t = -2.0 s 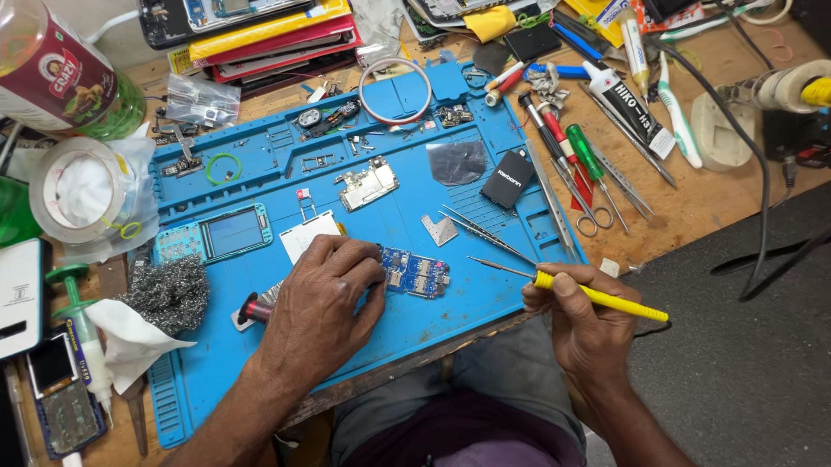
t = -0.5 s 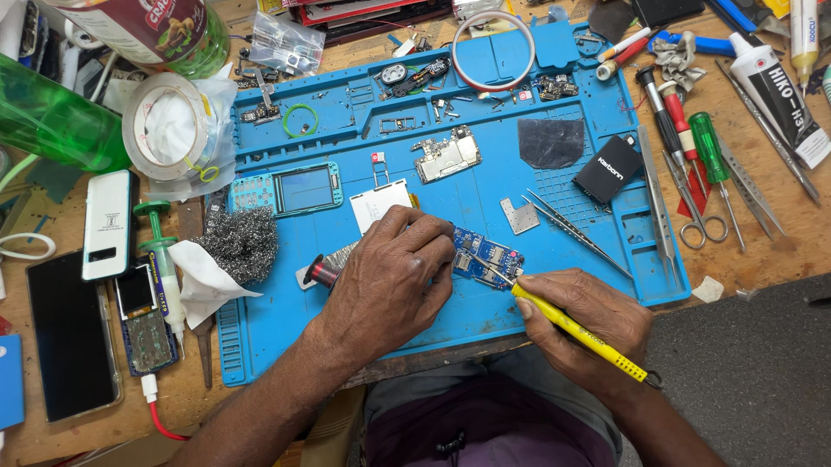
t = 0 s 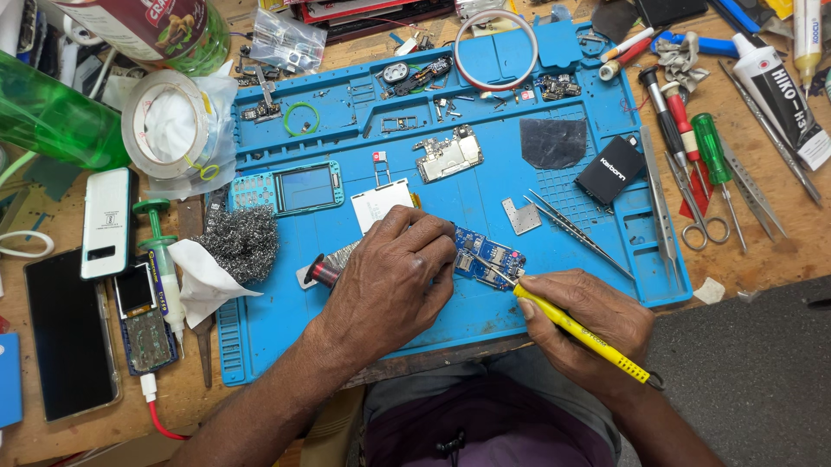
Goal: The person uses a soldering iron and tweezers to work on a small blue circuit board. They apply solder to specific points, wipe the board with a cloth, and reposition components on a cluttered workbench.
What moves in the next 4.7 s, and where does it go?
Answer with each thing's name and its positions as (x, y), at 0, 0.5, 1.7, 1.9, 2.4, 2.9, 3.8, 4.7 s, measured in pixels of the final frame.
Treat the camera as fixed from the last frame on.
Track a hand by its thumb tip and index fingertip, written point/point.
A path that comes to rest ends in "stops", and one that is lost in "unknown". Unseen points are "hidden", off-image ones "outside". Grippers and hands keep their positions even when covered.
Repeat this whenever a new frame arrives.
yellow soldering iron: (566, 324) (570, 324) (575, 323) (574, 323) (571, 322) (582, 314) (586, 313) (571, 316)
left hand: (449, 270)/(449, 259) (449, 271)/(447, 258) (452, 270)/(453, 257) (453, 270)/(454, 257) (451, 270)/(451, 260) (439, 258)/(440, 243) (446, 262)/(446, 254) (441, 266)/(440, 263)
right hand: (521, 300)/(524, 280) (522, 297)/(528, 277) (526, 296)/(531, 276) (525, 295)/(531, 276) (522, 295)/(527, 277) (535, 290)/(541, 270) (538, 289)/(544, 269) (521, 294)/(528, 270)

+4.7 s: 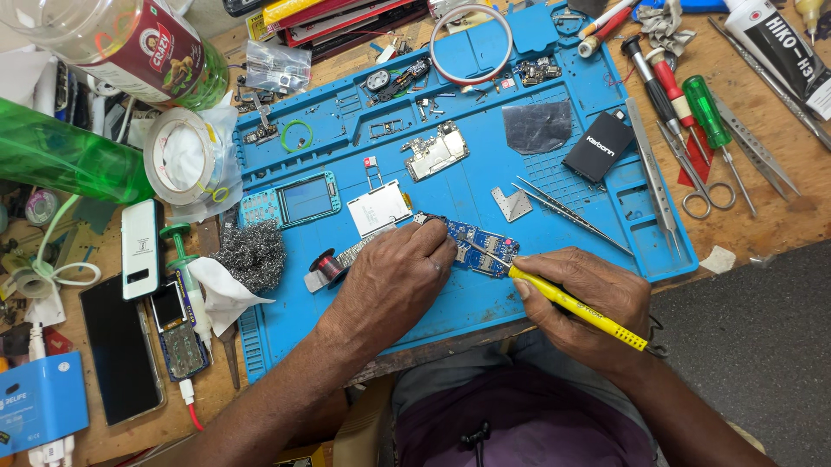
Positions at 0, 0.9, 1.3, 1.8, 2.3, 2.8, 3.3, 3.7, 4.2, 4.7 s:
yellow soldering iron: (566, 301) (566, 302) (566, 302) (565, 302) (565, 304) (569, 303) (520, 283) (521, 272) (579, 265) (574, 264)
blue circuit board: (478, 248) (479, 248) (477, 248) (478, 249) (477, 249) (478, 249) (464, 251) (461, 252) (472, 253) (474, 249)
left hand: (440, 260)/(439, 258) (442, 257)/(439, 255) (447, 258)/(442, 253) (442, 258)/(438, 258) (443, 258)/(442, 254) (445, 253)/(440, 254) (452, 268)/(451, 258) (453, 281)/(452, 269) (442, 265)/(437, 254) (445, 267)/(442, 254)
right hand: (515, 283)/(519, 258) (516, 282)/(521, 259) (516, 281)/(520, 259) (516, 284)/(520, 261) (514, 285)/(519, 262) (520, 282)/(522, 259) (469, 283)/(472, 250) (469, 285)/(469, 253) (522, 264)/(536, 232) (516, 264)/(534, 233)

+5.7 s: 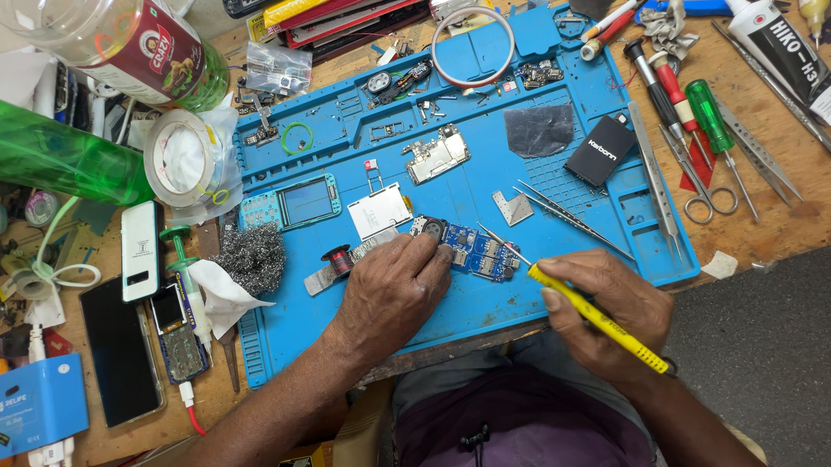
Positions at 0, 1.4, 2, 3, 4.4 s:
yellow soldering iron: (584, 309) (559, 318) stops
right hand: (545, 283)/(549, 259) (517, 293)/(517, 277) stops

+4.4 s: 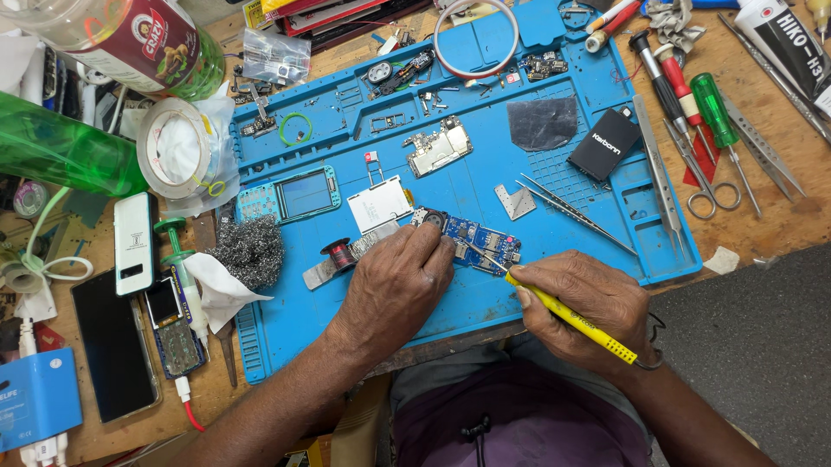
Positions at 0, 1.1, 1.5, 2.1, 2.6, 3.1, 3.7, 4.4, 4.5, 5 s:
yellow soldering iron: (558, 309) (566, 306) (521, 276) (574, 304) (566, 312) (562, 311) (562, 311) (567, 310) (571, 307) (540, 253)
left hand: (447, 261)/(443, 249) (447, 262)/(445, 242) (453, 264)/(451, 250) (449, 257)/(443, 250) (447, 258)/(443, 247) (445, 259)/(441, 246) (446, 259)/(441, 248) (446, 259)/(441, 248) (446, 259)/(441, 248) (431, 247)/(428, 236)
right hand: (518, 285)/(518, 269) (528, 281)/(526, 264) (486, 297)/(490, 240) (535, 282)/(543, 257) (519, 290)/(523, 267) (516, 292)/(520, 270) (516, 292)/(519, 270) (522, 291)/(525, 269) (524, 289)/(527, 267) (511, 261)/(498, 213)

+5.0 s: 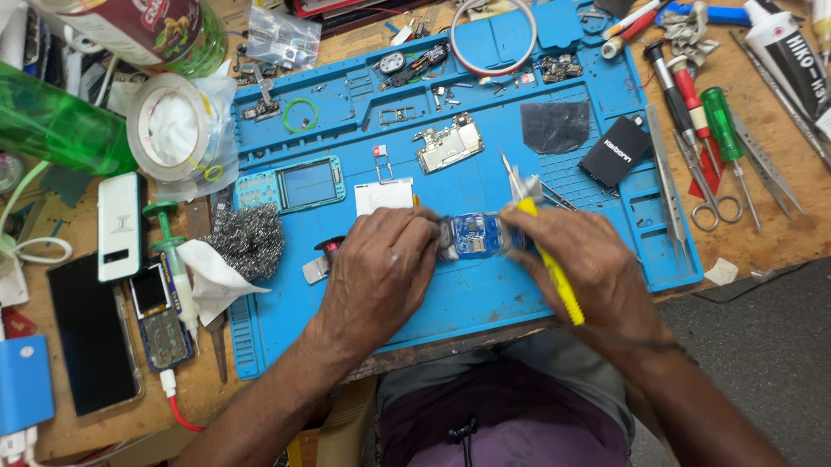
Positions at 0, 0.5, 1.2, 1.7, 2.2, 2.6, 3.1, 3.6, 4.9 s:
yellow soldering iron: (545, 253) (600, 310) (584, 309) (584, 307) (585, 305) (588, 305) (590, 305) (587, 305) (598, 303)
left hand: (435, 243)/(433, 231) (447, 259)/(448, 248) (451, 261)/(451, 250) (451, 261)/(451, 250) (451, 262)/(451, 251) (451, 262)/(451, 253) (452, 263)/(452, 252) (452, 262)/(452, 250) (455, 254)/(459, 239)
right hand: (514, 260)/(506, 211) (557, 285)/(562, 264) (541, 285)/(545, 268) (541, 283)/(544, 267) (541, 283)/(544, 265) (545, 282)/(547, 264) (547, 281)/(548, 263) (544, 283)/(545, 266) (554, 280)/(555, 261)

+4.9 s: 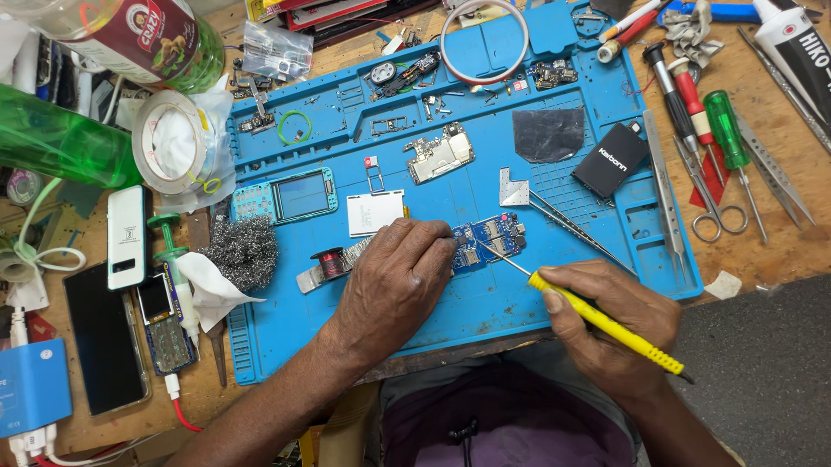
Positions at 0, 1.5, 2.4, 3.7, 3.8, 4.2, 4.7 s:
yellow soldering iron: (592, 315) (574, 315) (569, 316) (582, 310) (580, 292) (534, 265) (538, 268)
right hand: (547, 290)/(549, 271) (528, 291)/(531, 272) (524, 293)/(526, 272) (535, 285)/(538, 256) (533, 275)/(534, 232) (496, 276)/(492, 233) (498, 280)/(498, 240)

